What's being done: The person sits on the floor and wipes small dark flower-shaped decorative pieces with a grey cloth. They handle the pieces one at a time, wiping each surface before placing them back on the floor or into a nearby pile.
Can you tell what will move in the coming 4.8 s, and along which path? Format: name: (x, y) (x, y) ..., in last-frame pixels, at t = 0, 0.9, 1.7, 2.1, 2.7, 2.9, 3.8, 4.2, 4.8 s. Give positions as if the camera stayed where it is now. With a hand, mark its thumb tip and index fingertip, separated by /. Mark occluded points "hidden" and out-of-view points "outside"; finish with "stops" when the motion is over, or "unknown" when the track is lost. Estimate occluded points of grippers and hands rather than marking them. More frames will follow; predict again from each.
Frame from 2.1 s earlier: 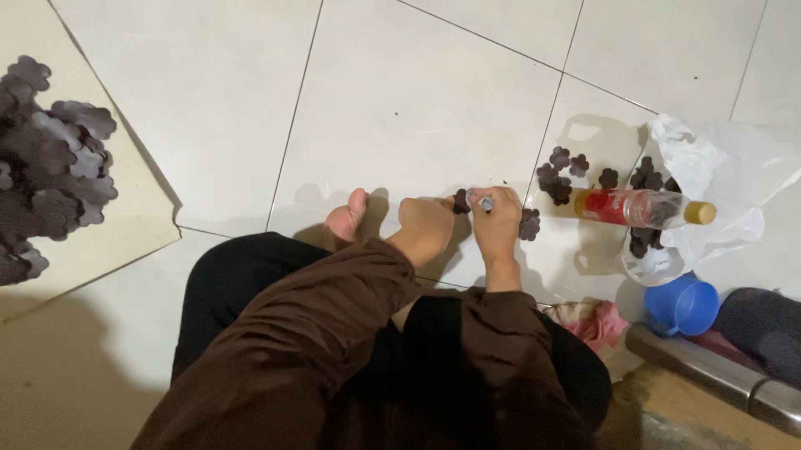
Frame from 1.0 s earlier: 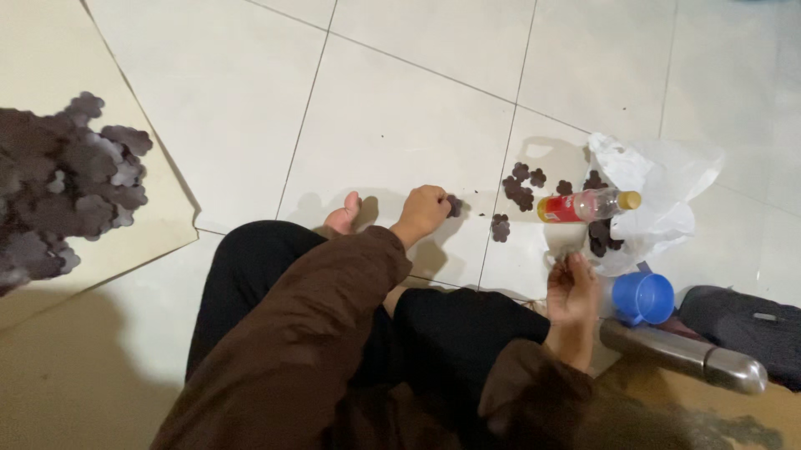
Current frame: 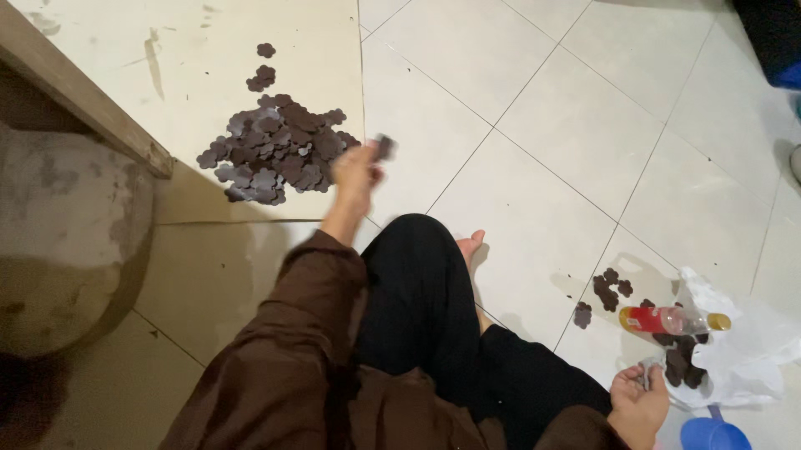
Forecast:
grey cloth: (647, 373) (578, 333) (550, 322) (584, 343) (531, 319) (534, 320) (531, 317) (559, 315) (532, 322)
dark flower-shaped piece: (582, 319) (582, 319) (537, 310) (523, 313) (521, 318) stops
left hand: (373, 141)/(379, 145) (524, 227)/(537, 203) (488, 311)/(499, 298) (490, 322)/(505, 310) (490, 328)/(507, 320) (489, 329)/(506, 319) (492, 335)/(508, 324) (493, 335)/(512, 332) (492, 330)/(509, 317)
right hand: (663, 355)/(653, 354) (574, 315)/(580, 319) (537, 317)/(539, 318) (577, 331)/(585, 334) (527, 317)/(528, 316) (531, 319)/(531, 319) (530, 316)/(529, 311) (554, 317)/(560, 308) (524, 318)/(530, 321)

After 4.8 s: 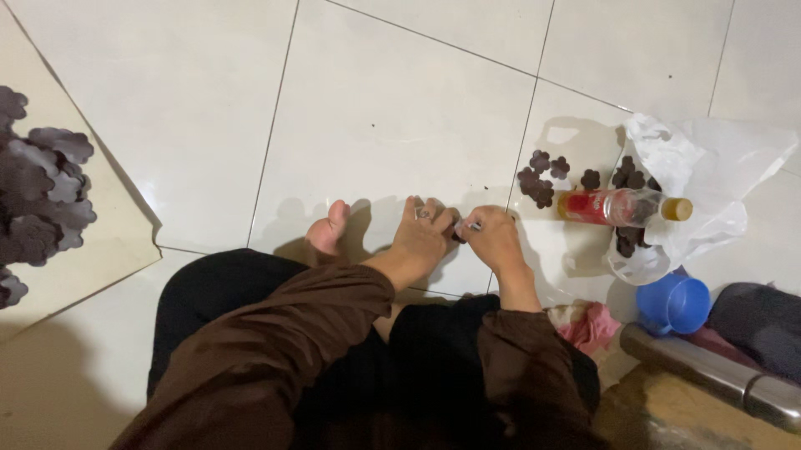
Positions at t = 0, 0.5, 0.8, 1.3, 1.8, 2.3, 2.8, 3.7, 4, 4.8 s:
grey cloth: (471, 226) (469, 229) (494, 221) (475, 212) (461, 228) (466, 220) (485, 202) (531, 213) (516, 226) (516, 226)
plastic bottle with red label and yellow cap: (622, 207) (622, 207) (622, 207) (622, 207) (622, 207) (622, 207) (622, 207) (622, 207) (622, 207) (597, 199)
left hand: (428, 258)/(444, 232) (425, 261)/(443, 229) (431, 267)/(442, 232) (426, 263)/(429, 254) (430, 256)/(441, 240) (429, 259)/(436, 246) (435, 267)/(436, 243) (434, 262)/(448, 232) (435, 265)/(440, 242) (430, 256)/(449, 228)
right hand: (461, 226)/(468, 225) (464, 234)/(469, 237) (481, 228)/(490, 229) (466, 215)/(472, 213) (463, 233)/(464, 231) (460, 221)/(466, 221) (481, 200)/(485, 203) (523, 203)/(523, 207) (537, 221)/(542, 217) (571, 211)/(607, 180)

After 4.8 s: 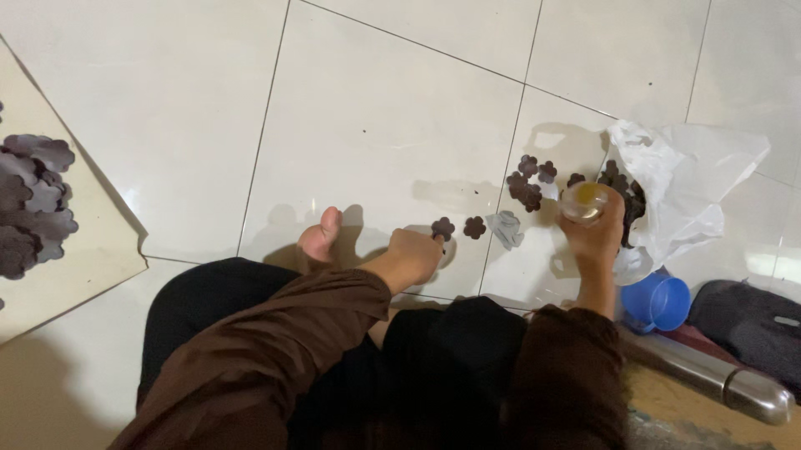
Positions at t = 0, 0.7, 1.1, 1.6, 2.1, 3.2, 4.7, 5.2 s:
grey cloth: (504, 228) (504, 228) (504, 228) (504, 228) (504, 228) (500, 217) (486, 204) (483, 203)
plastic bottle with red label and yellow cap: (584, 202) (563, 211) (561, 211) (612, 204) stops
left hand: (421, 260)/(439, 231) (423, 265)/(440, 233) (425, 266)/(441, 234) (424, 266)/(441, 234) (427, 264)/(441, 235) (426, 268)/(430, 243) (477, 203)/(472, 202) (477, 212)/(474, 210)
right hand: (558, 213)/(592, 183) (565, 215)/(553, 195) (560, 212)/(557, 191) (581, 196)/(636, 187) (559, 212)/(608, 211) (504, 213)/(498, 202) (500, 203)/(498, 190) (496, 199)/(495, 187)

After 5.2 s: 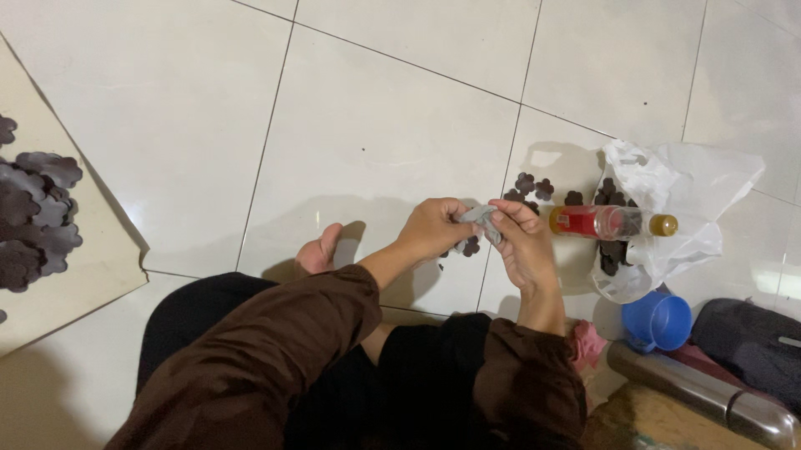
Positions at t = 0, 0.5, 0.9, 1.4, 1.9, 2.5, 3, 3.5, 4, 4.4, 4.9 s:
left hand: (476, 228)/(472, 227) (468, 223)/(468, 226) (477, 228)/(467, 237) (476, 217)/(474, 224) (478, 217)/(470, 226) (490, 221)/(483, 216) (488, 218)/(476, 229) (481, 218)/(473, 223) (486, 214)/(478, 219) (479, 215)/(470, 221) (482, 209)/(475, 219)

